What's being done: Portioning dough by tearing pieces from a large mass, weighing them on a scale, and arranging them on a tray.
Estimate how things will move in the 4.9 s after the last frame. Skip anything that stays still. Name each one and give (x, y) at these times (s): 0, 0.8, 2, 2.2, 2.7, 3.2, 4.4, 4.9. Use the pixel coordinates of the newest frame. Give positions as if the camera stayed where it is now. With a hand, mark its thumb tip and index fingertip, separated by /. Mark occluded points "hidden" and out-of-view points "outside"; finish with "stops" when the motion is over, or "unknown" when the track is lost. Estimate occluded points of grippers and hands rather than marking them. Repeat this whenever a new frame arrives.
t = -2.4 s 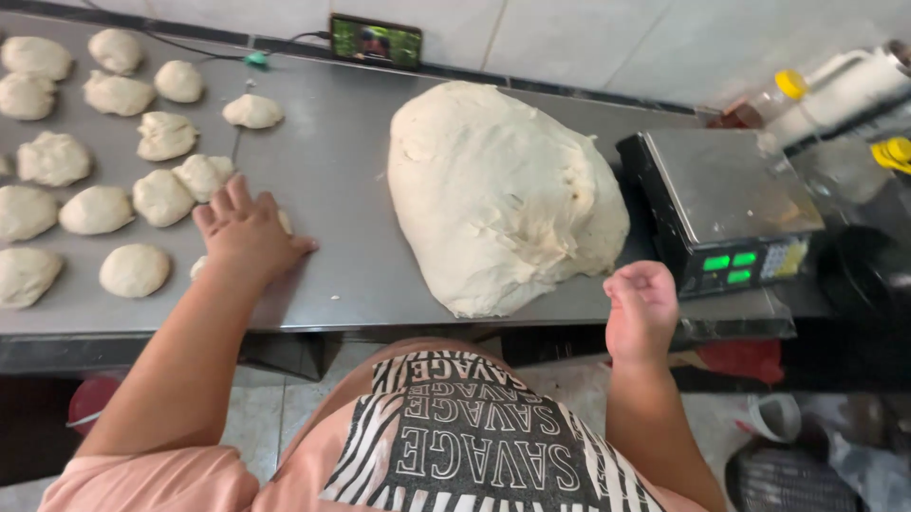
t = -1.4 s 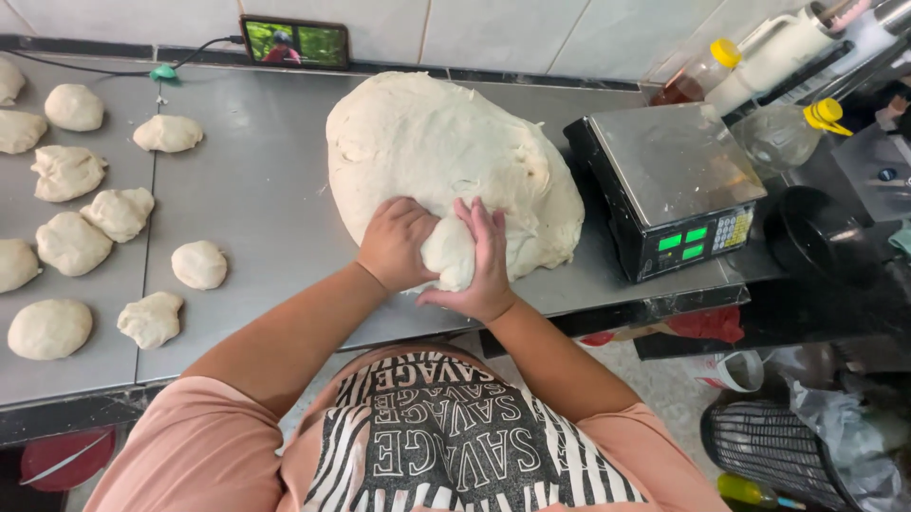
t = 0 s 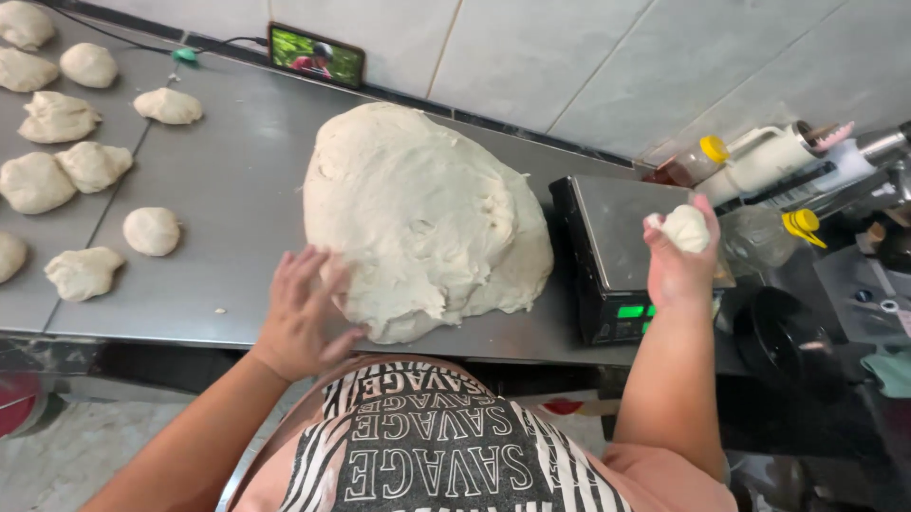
small lumpy dough piece: (685, 229) (665, 252) (665, 252) (665, 252) (665, 252) (665, 252) (648, 250) (645, 257)
left hand: (370, 329)/(348, 267) (318, 299)/(307, 274) (329, 312)/(321, 286) (408, 329)/(415, 289) (433, 301)/(441, 291) (417, 321)/(424, 280) (431, 326)/(448, 291) (393, 310)/(409, 281)
right hand: (637, 231)/(697, 199) (705, 221)/(725, 205) (421, 324)/(415, 286) (433, 304)/(433, 303) (614, 262)/(632, 250) (700, 243)/(726, 227) (639, 269)/(651, 246) (665, 257)/(680, 247)

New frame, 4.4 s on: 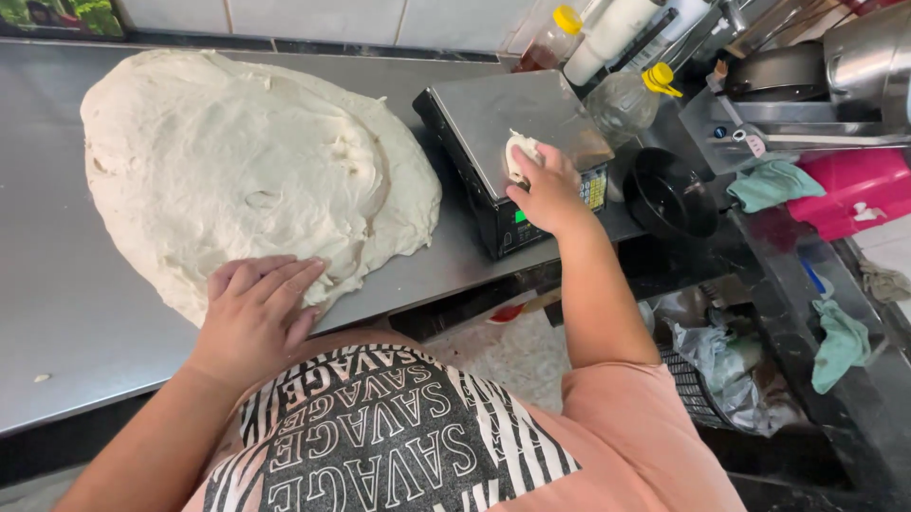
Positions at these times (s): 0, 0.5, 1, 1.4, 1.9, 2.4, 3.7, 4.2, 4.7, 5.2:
small lumpy dough piece: (521, 156) (521, 164) (512, 147) (406, 208) (219, 354) (157, 373) hidden outside stops
left hand: (318, 310)/(322, 267) (264, 310)/(266, 273) (198, 328)/(191, 303) (279, 333)/(278, 294) (203, 359)/(202, 308) (108, 372)/(132, 331) outside (197, 243)/(167, 179) (348, 301)/(340, 194) (386, 234)/(362, 179)
right hand: (518, 178)/(523, 150) (539, 158)/(549, 144) (502, 149)/(525, 150) (391, 200)/(403, 188) (228, 379)/(219, 345) (104, 401)/(122, 413) (306, 308)/(303, 285) (412, 277)/(429, 235) (346, 193)/(388, 144) (367, 256)/(377, 202)

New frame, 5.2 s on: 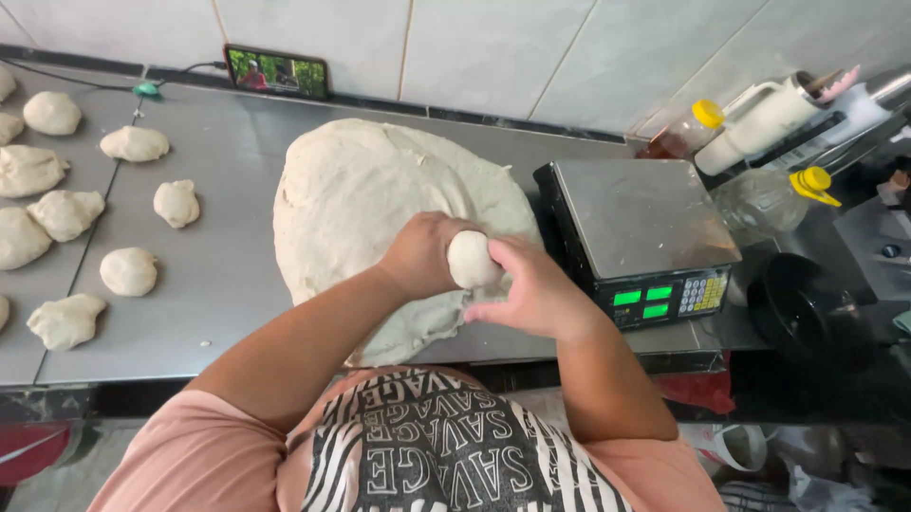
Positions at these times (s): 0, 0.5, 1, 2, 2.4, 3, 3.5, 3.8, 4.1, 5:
smooth dough ball: (473, 259) (461, 239) (484, 232) (645, 212) (645, 212) (628, 210) (371, 326) (207, 283) (216, 277) (195, 288)
left hand: (487, 285)/(477, 232) (471, 266)/(464, 242) (473, 261)/(460, 252) (466, 284)/(456, 234) (353, 299)/(324, 258) (391, 329)/(382, 295) (393, 323)/(386, 292) (234, 296)/(190, 265) (244, 284)/(210, 263) (466, 287)/(455, 246)
right hand: (465, 302)/(486, 255) (415, 275)/(483, 188) (450, 232)/(482, 187) (691, 205)/(701, 196) (710, 225)/(722, 205) (618, 225)/(638, 194) (388, 381)/(390, 307) (465, 317)/(468, 294) (498, 305)/(502, 289) (448, 287)/(468, 264)

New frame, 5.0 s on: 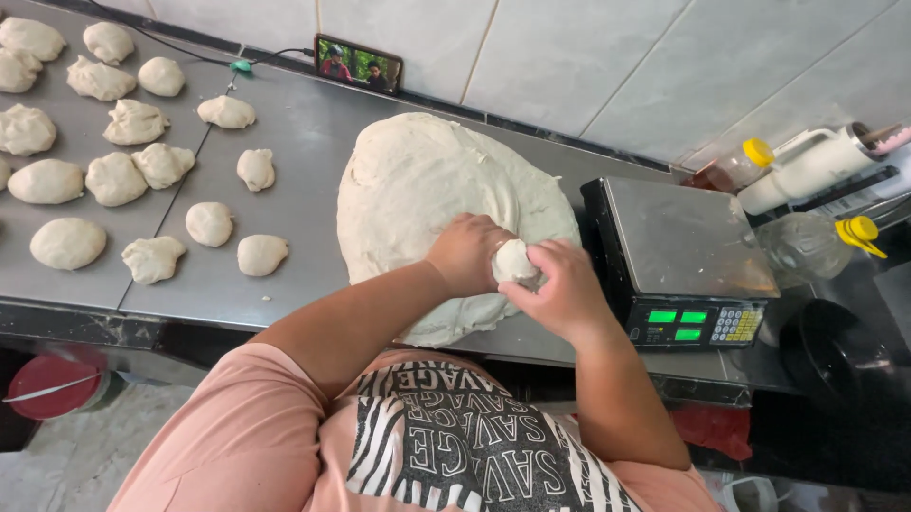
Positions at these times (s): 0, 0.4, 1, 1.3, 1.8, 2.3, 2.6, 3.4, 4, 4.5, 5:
small wrinkled dough ball: (514, 263) (505, 247) (527, 248) (551, 261) (712, 223) (692, 257) (692, 257) (536, 281) (394, 241) (293, 212) (293, 212)
left hand: (516, 288)/(511, 248) (509, 274)/(496, 251) (505, 272)/(496, 260) (515, 287)/(508, 262) (507, 289)/(508, 261) (501, 282)/(511, 249) (498, 283)/(508, 255) (453, 344)/(451, 278) (288, 226)/(294, 209) (388, 229)/(386, 184) (513, 300)/(512, 226)
right hand: (504, 284)/(526, 265) (465, 275)/(536, 205) (492, 238)/(528, 201) (515, 250)/(546, 233) (667, 230)/(718, 207) (761, 233)/(762, 228) (761, 256)/(766, 250) (544, 300)/(563, 267) (531, 342)/(531, 316) (514, 292)/(546, 265) (488, 287)/(508, 268)

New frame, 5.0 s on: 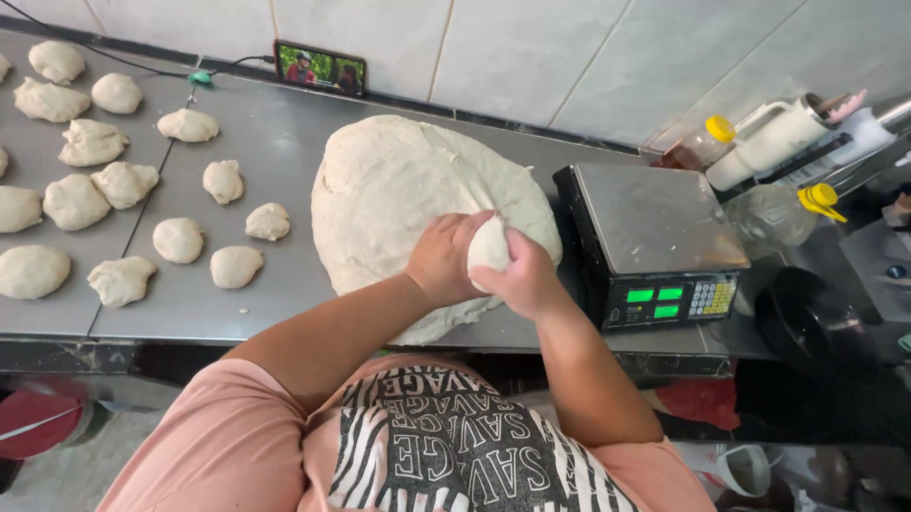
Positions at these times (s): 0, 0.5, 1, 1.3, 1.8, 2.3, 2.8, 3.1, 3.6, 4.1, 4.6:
small dough ball: (488, 252) (479, 244) (501, 236) (528, 229) (694, 192) (681, 220) (680, 219) (680, 219) (605, 244) (420, 272) (152, 312)
left hand: (499, 293)/(492, 219) (491, 266)/(472, 250) (484, 269)/(473, 255) (491, 279)/(483, 254) (494, 278)/(483, 248) (490, 247)/(484, 210) (417, 277)/(405, 243) (387, 290)/(380, 269) (467, 308)/(468, 284) (361, 273)/(367, 230) (150, 264)/(218, 239)
right hand: (472, 282)/(491, 261) (453, 296)/(513, 204) (470, 234)/(503, 198) (502, 223)/(538, 208) (638, 207)/(705, 174) (699, 207)/(698, 205) (762, 207)/(748, 214) (718, 206)/(715, 232) (591, 259)/(591, 224) (349, 319)/(335, 217) (118, 290)/(154, 191)

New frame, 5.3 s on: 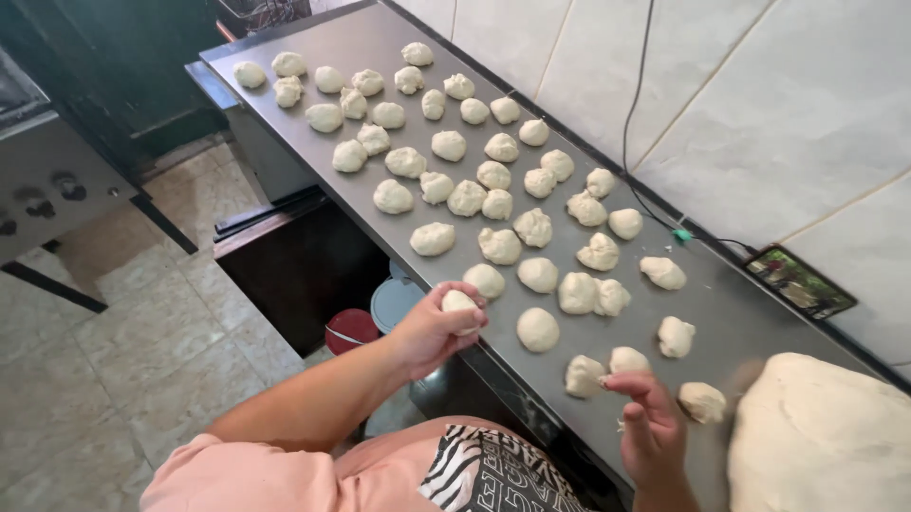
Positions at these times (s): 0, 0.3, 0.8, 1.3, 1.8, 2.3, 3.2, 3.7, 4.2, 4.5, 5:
small dough ball: (460, 309) (261, 189) (249, 226) (191, 71) outside (304, 27) (304, 27) (304, 12) (288, 21) (264, 2) (264, 2)
round dough ball: (249, 74) (249, 74) (249, 74) (249, 74) (249, 74) (238, 74) (215, 35) stops
round dough ball: (289, 64) (289, 64) (289, 64) (289, 64) (289, 64) (289, 64) (272, 54) (240, 21) stops
oblong lumpy dough piece: (288, 91) (288, 91) (288, 91) (288, 91) (288, 91) (288, 91) (288, 91) (288, 91) (288, 91) (289, 98) (320, 29)
left hand: (483, 315)/(471, 292) (282, 195)/(268, 182) (259, 205)/(251, 205) (211, 66)/(202, 65) outside (260, 77)/(260, 57) (261, 71)/(292, 63) (300, 31)/(316, 3) (288, 43)/(303, 21) (280, 99)/(292, 71) (313, 19)/(316, 6)
right hand: (631, 408)/(607, 384) (492, 330)/(487, 338) (452, 320)/(455, 317) (475, 309)/(471, 314) (501, 313)/(502, 319) (509, 320)/(511, 327) (509, 315)/(510, 323) (500, 313)/(503, 320) stops

